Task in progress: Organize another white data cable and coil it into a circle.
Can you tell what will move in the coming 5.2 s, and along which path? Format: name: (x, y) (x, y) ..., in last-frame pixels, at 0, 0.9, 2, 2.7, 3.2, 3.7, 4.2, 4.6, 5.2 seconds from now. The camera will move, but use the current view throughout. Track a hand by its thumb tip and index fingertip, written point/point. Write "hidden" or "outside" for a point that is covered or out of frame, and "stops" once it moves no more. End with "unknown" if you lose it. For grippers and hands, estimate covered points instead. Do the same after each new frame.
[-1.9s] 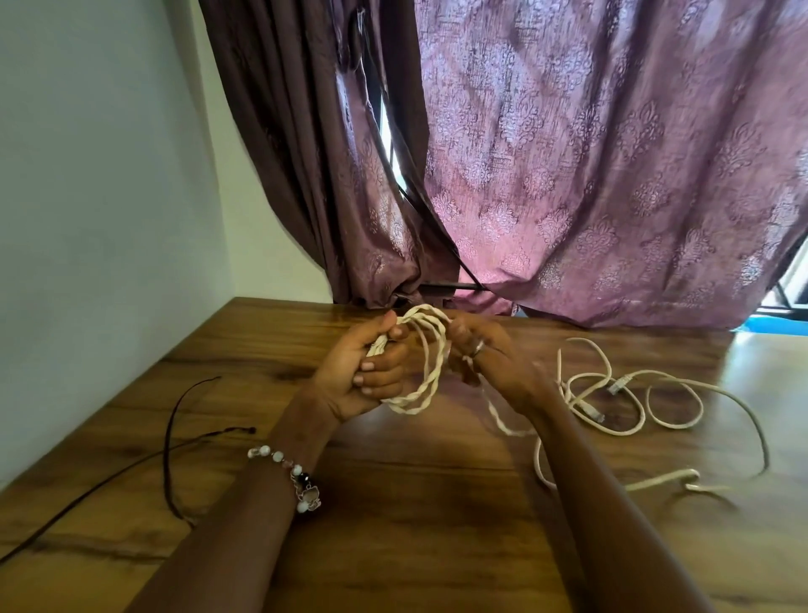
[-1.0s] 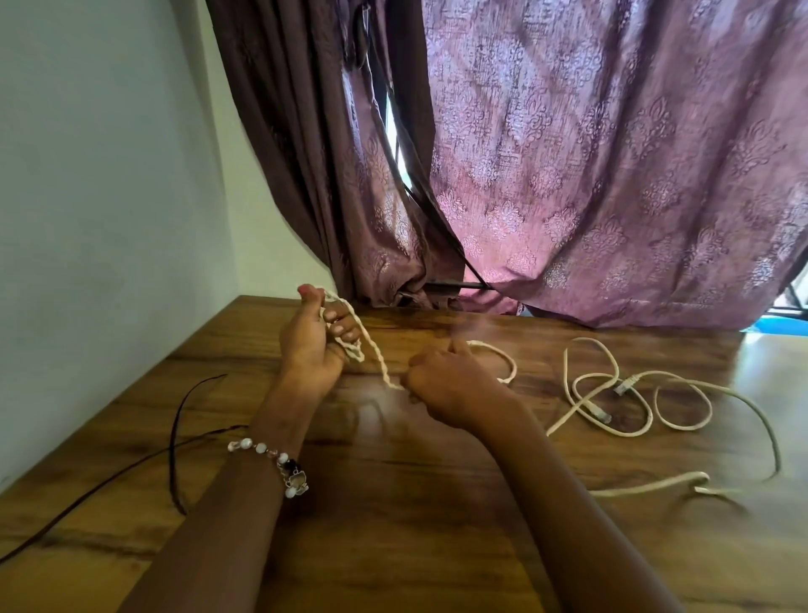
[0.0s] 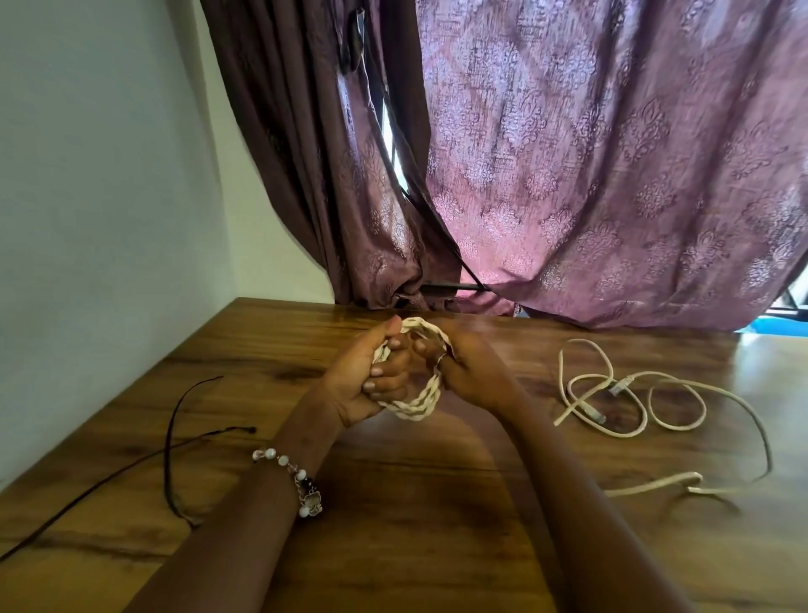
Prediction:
white twisted data cable: (412, 369) (346, 329) (324, 333) (414, 378) (407, 379) (400, 372) (405, 384) (404, 378) (420, 381)
left hand: (402, 317)/(399, 345) (313, 298)/(316, 312) (278, 292)/(327, 282) (400, 311)/(429, 358) (406, 321)/(396, 359) (381, 306)/(396, 353) (408, 314)/(411, 344) (393, 318)/(392, 340) (402, 326)/(421, 349)
right hand: (419, 339)/(417, 334) (481, 351)/(453, 306) (398, 359)/(397, 352) (416, 336)/(439, 324) (421, 343)/(407, 318) (418, 348)/(414, 329) (422, 327)/(403, 334) (423, 341)/(397, 331) (434, 331)/(416, 334)

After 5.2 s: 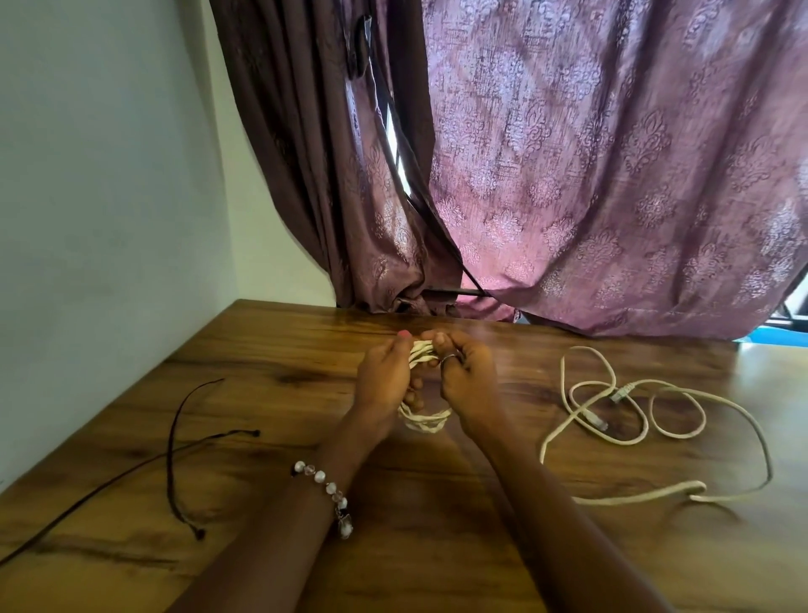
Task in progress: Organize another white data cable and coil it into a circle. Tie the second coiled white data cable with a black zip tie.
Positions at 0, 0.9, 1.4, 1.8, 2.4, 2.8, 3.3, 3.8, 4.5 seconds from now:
white twisted data cable: (424, 387) (420, 396) (376, 425) (361, 422) (387, 393) (442, 352) (425, 352) (446, 371) (442, 373)
long black zip tie: (126, 471) (126, 471) (126, 471) (94, 471) (87, 385) (376, 457) (425, 456) (427, 428) (423, 347)
left hand: (407, 332)/(425, 355) (390, 349)/(406, 352) (276, 385)/(278, 390) (233, 416)/(228, 420) (285, 258)/(291, 259) (415, 338)/(399, 332) (427, 355)/(403, 347) (447, 363)/(429, 349) (393, 304)/(404, 310)
right hand: (439, 337)/(421, 340) (424, 331)/(434, 353) (394, 359)/(398, 388) (379, 356)/(370, 378) (413, 330)/(410, 359) (489, 294)/(467, 323) (448, 317)/(439, 329) (459, 331)/(465, 323) (460, 333)/(460, 323)

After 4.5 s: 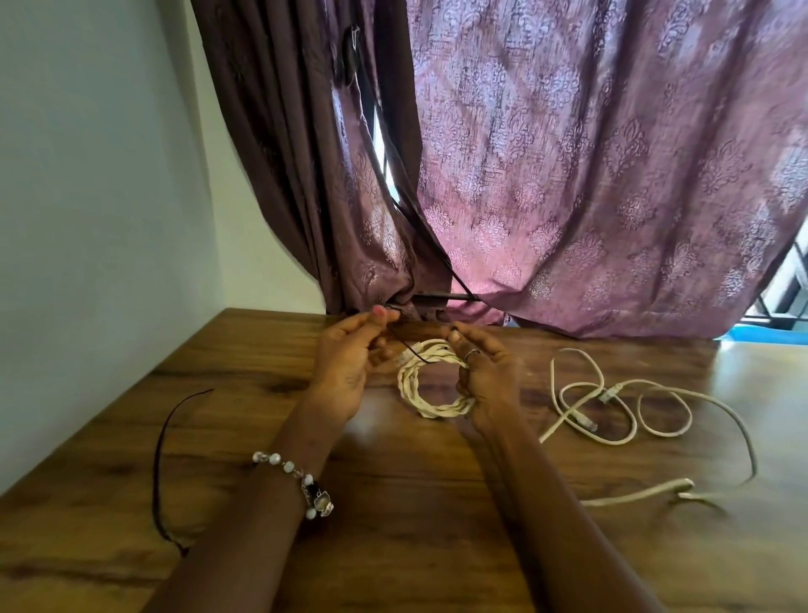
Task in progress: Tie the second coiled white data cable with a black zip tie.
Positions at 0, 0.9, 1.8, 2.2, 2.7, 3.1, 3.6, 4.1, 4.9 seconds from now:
white twisted data cable: (433, 378) (434, 384) (434, 386) (434, 386) (434, 386) (434, 391) (444, 397) (446, 400) (436, 429)
long black zip tie: (414, 353) (417, 385) (408, 389) (408, 392) (410, 393) (409, 399) (422, 396) (428, 396) (413, 379)
left hand: (383, 310)/(394, 316) (412, 346)/(415, 366) (407, 344)/(406, 363) (410, 344)/(409, 366) (409, 347)/(408, 366) (415, 347)/(413, 367) (427, 359)/(429, 371) (430, 354)/(433, 358) (382, 307)/(382, 320)
right hand: (450, 338)/(450, 328) (445, 344)/(442, 332) (444, 346)/(439, 336) (445, 345)/(439, 334) (446, 344)/(441, 334) (439, 350)/(433, 339) (445, 351)/(436, 343) (440, 354)/(435, 348) (416, 371)/(409, 380)

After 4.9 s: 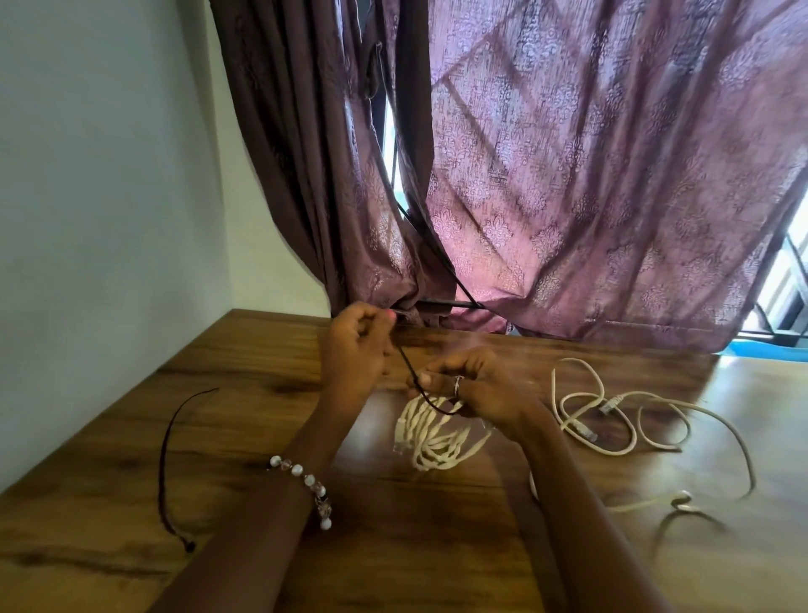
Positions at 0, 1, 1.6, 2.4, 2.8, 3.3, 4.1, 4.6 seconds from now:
white twisted data cable: (438, 434) (435, 416) (418, 431) (437, 410) (432, 412) (450, 429) (391, 391) (410, 379)
long black zip tie: (418, 383) (429, 374) (411, 372) (443, 343) (450, 346) (468, 373) (394, 356) (409, 386)
left hand: (388, 312)/(388, 324) (423, 346)/(427, 349) (398, 338)/(403, 348) (443, 358)/(451, 358) (442, 361)/(454, 361) (461, 376)/(465, 384) (386, 349)/(384, 354) (416, 354)/(411, 337)
right hand: (420, 376)/(413, 385) (427, 362)/(426, 377) (414, 374)/(416, 381) (440, 354)/(435, 348) (447, 342)/(440, 343) (482, 344)/(490, 337) (406, 363)/(409, 366) (454, 346)/(426, 358)

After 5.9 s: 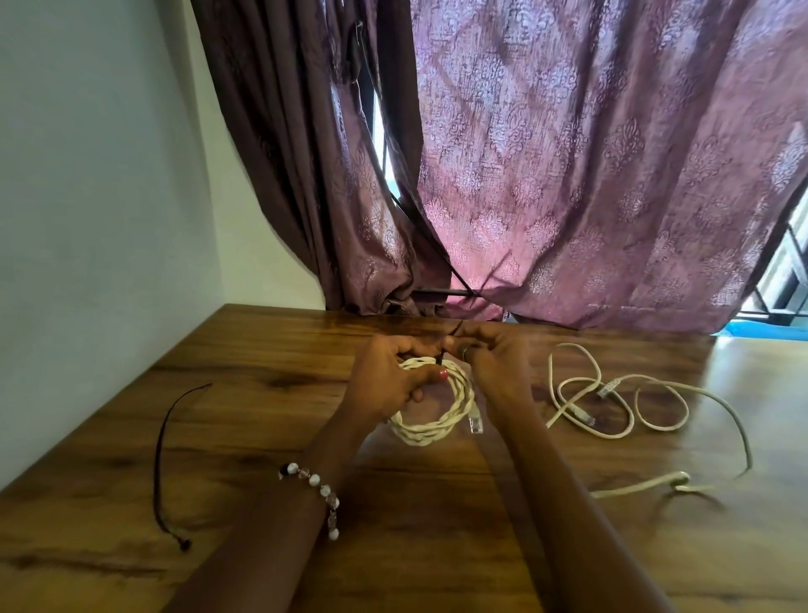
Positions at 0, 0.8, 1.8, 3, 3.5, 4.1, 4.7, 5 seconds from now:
white twisted data cable: (432, 401) (406, 393) (431, 389) (427, 391) (420, 394) (412, 380) (435, 386) (438, 399)
long black zip tie: (446, 346) (410, 373) (406, 398) (433, 352) (418, 353) (411, 365) (431, 349) (445, 363)
left hand: (443, 371)/(435, 359) (404, 352)/(412, 352) (439, 355)/(431, 341) (435, 361)/(434, 346) (423, 360)/(424, 350) (417, 348)/(410, 339) (437, 357)/(432, 340) (446, 377)/(453, 353)
right hand: (449, 347)/(444, 339) (411, 373)/(406, 357) (446, 330)/(423, 359) (439, 346)/(437, 335) (431, 371)/(425, 357) (449, 344)/(438, 343) (451, 356)/(439, 356) (459, 365)/(451, 362)

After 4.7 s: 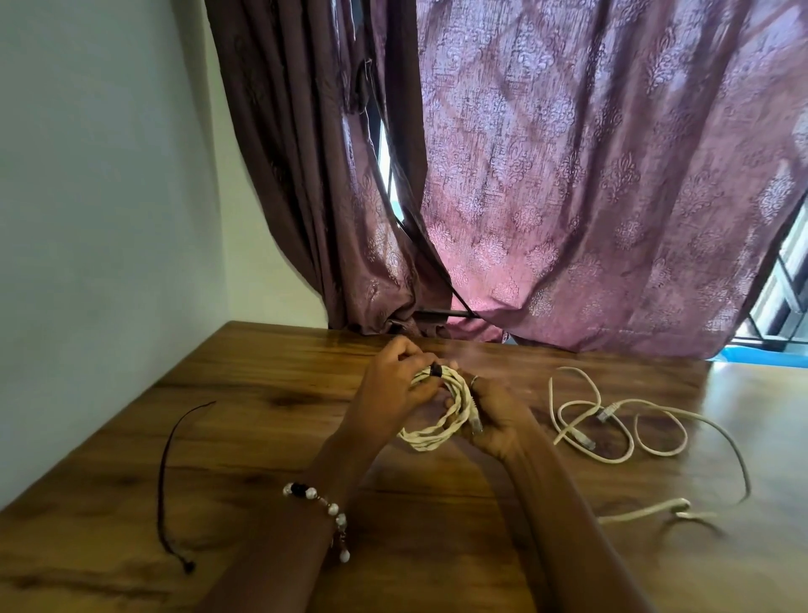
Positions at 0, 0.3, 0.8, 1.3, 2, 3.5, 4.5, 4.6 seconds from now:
white twisted data cable: (438, 407) (442, 421) (433, 425) (432, 434) (438, 433) (437, 429) stops
long black zip tie: (434, 370) (448, 384) (442, 380) (436, 388) (439, 390) stops
left hand: (440, 379)/(435, 361) (449, 398)/(457, 375) (447, 388)/(448, 388) (442, 399)/(438, 410) (441, 402)/(437, 406) (443, 399)/(448, 393) stops
right hand: (454, 377)/(442, 378) (462, 387)/(454, 383) (446, 366)/(447, 356) (455, 388)/(441, 375) (455, 393)/(452, 380) (454, 398)/(451, 389) (468, 390)/(464, 357) (460, 384)/(460, 356)

